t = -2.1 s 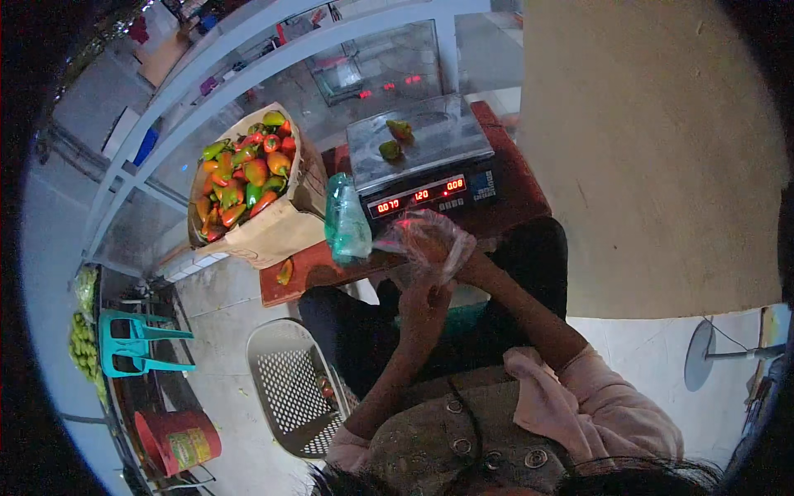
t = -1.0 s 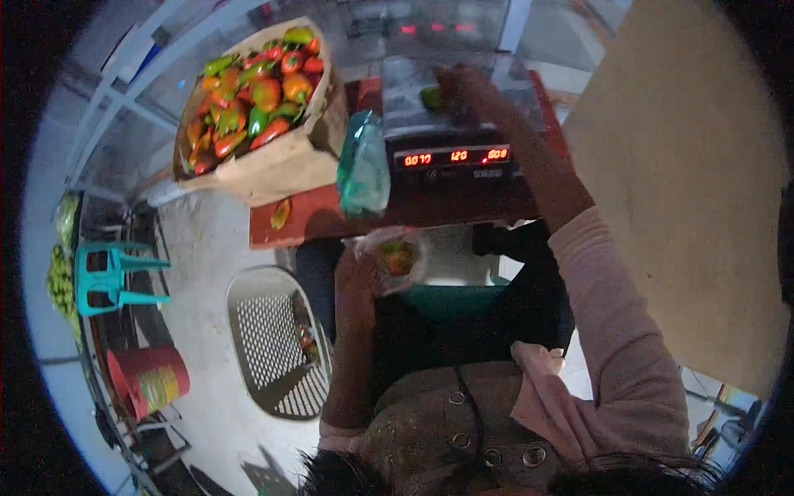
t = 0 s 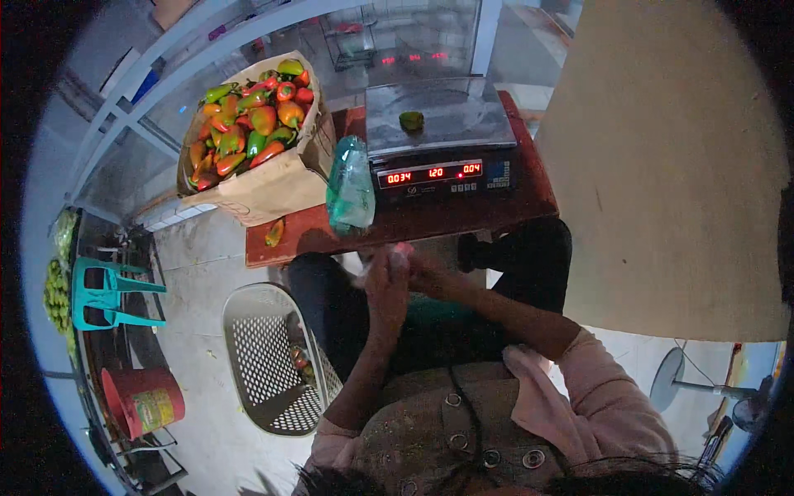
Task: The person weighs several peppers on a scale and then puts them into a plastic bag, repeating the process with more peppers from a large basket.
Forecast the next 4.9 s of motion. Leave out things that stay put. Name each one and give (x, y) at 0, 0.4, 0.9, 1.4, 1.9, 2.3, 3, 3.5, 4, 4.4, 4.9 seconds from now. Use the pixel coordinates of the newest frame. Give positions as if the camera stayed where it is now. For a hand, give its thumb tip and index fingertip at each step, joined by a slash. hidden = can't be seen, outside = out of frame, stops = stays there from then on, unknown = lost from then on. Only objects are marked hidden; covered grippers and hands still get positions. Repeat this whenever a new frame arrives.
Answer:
clear plastic bag with peppers: (392, 264) (379, 264) (369, 264) (383, 269) (391, 260) (367, 250) (370, 256) (416, 237) (422, 252) (426, 279) (438, 272)
small green pepper: (411, 122) (411, 122) (405, 121) (396, 274) hidden hidden hidden hidden hidden hidden hidden
left hand: (400, 259)/(398, 255) (374, 262)/(369, 254) (341, 259)/(345, 257) (379, 259)/(377, 250) (388, 257)/(383, 250) (334, 227)/(333, 232) (393, 286)/(400, 251) (410, 251)/(414, 239) (407, 271)/(406, 255) (404, 278)/(405, 262) (415, 275)/(413, 263)
right hand: (390, 282)/(381, 266) (392, 255)/(379, 244) (408, 133)/(401, 115) (399, 286)/(389, 264) (381, 270)/(377, 259) (398, 246)/(392, 233) (356, 243)/(344, 228) (462, 160)/(451, 150) (414, 229)/(408, 210) (422, 262)/(410, 244) (510, 368)/(507, 347)

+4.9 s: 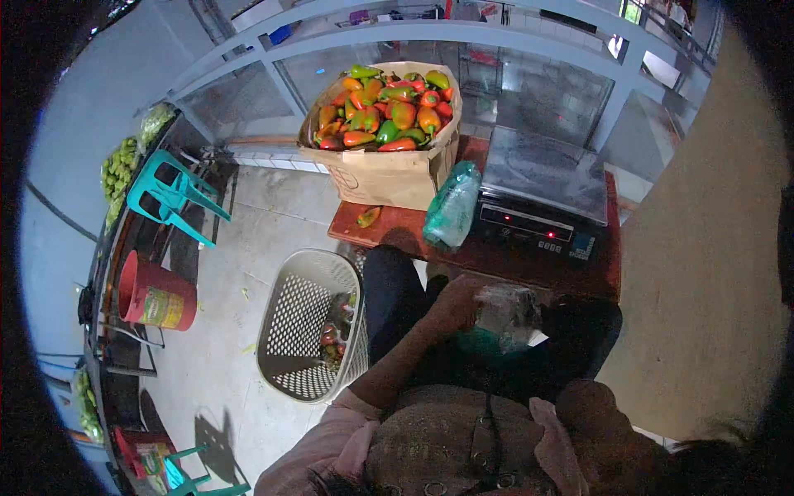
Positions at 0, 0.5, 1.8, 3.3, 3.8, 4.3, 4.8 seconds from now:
clear plastic bag with peppers: (499, 311) (504, 314) (540, 295) (524, 245) (527, 258) (544, 279) (565, 281)
left hand: (477, 306)/(480, 294) (484, 310)/(487, 293) (477, 295)/(483, 276) (504, 205)/(491, 216) (509, 223)/(495, 233) (534, 261)/(531, 254) (548, 264)/(549, 249)
right hand: (535, 411)/(540, 393) (555, 420)/(564, 406) (499, 287)/(496, 258) (495, 269)/(489, 268) (509, 278)/(498, 288) (574, 253)/(577, 247) (590, 256)/(594, 229)

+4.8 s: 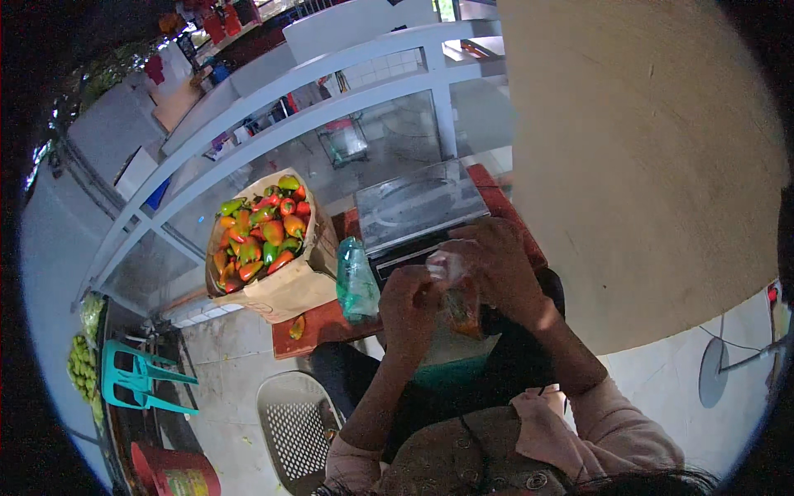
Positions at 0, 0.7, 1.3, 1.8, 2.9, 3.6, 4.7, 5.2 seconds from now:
clear plastic bag with peppers: (459, 295) (436, 297) (486, 357) (427, 301) (403, 316) (417, 291) (447, 298) (434, 307)
left hand: (439, 290)/(431, 278) (424, 292)/(418, 284) (473, 346)/(468, 330) (411, 290)/(402, 292) (400, 301)/(391, 300) (414, 277)/(407, 276) (422, 299)/(416, 300) (421, 290)/(413, 285)
right hand: (466, 262)/(454, 239) (464, 302)/(451, 286) (491, 297)/(478, 293) (439, 309)/(430, 304) (420, 314)/(418, 295) (434, 292)/(429, 291) (433, 314)/(431, 326) (427, 281)/(431, 284)

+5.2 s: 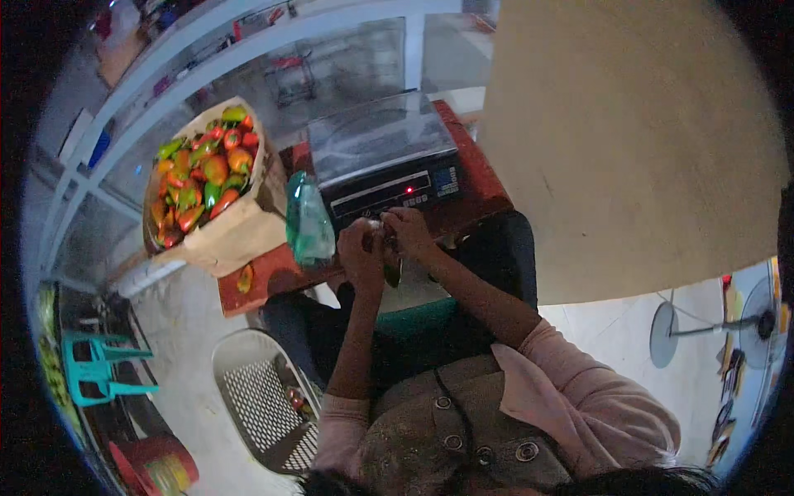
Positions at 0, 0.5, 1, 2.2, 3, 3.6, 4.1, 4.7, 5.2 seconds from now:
clear plastic bag with peppers: (390, 252) (368, 247) (360, 249) (362, 256) (374, 252) (379, 257) (378, 256) (388, 253) (389, 247)
left hand: (375, 234)/(366, 228) (360, 246)/(352, 237) (366, 253)/(353, 238) (356, 248)/(351, 247) (363, 243)/(357, 238) (365, 245)/(359, 245) (365, 245)/(358, 245) (376, 249)/(371, 241) (386, 244)/(367, 231)
right hand: (380, 223)/(384, 226) (365, 236)/(366, 236) (359, 236)/(359, 230) (360, 245)/(363, 238) (369, 239)/(369, 234) (370, 239)/(372, 234) (370, 237)/(372, 233) (375, 240)/(375, 238) (380, 232)/(387, 232)

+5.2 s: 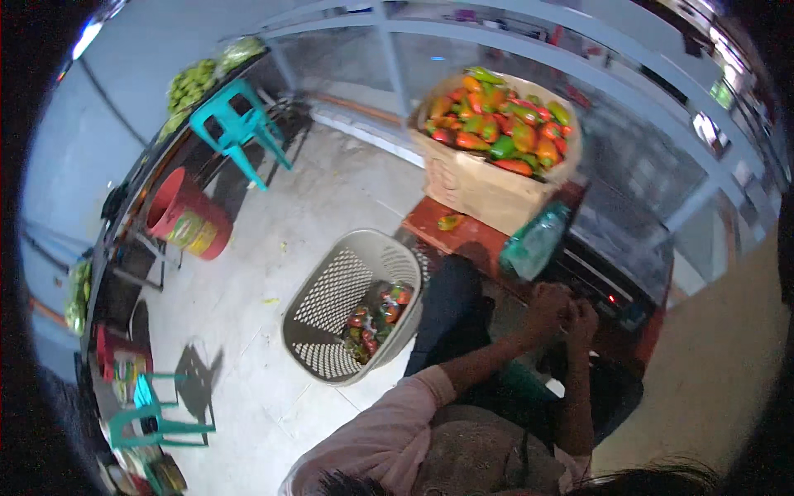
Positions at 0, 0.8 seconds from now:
clear plastic bag with peppers: (564, 317) (546, 333)
left hand: (566, 314)/(567, 293) (535, 332)/(537, 320)

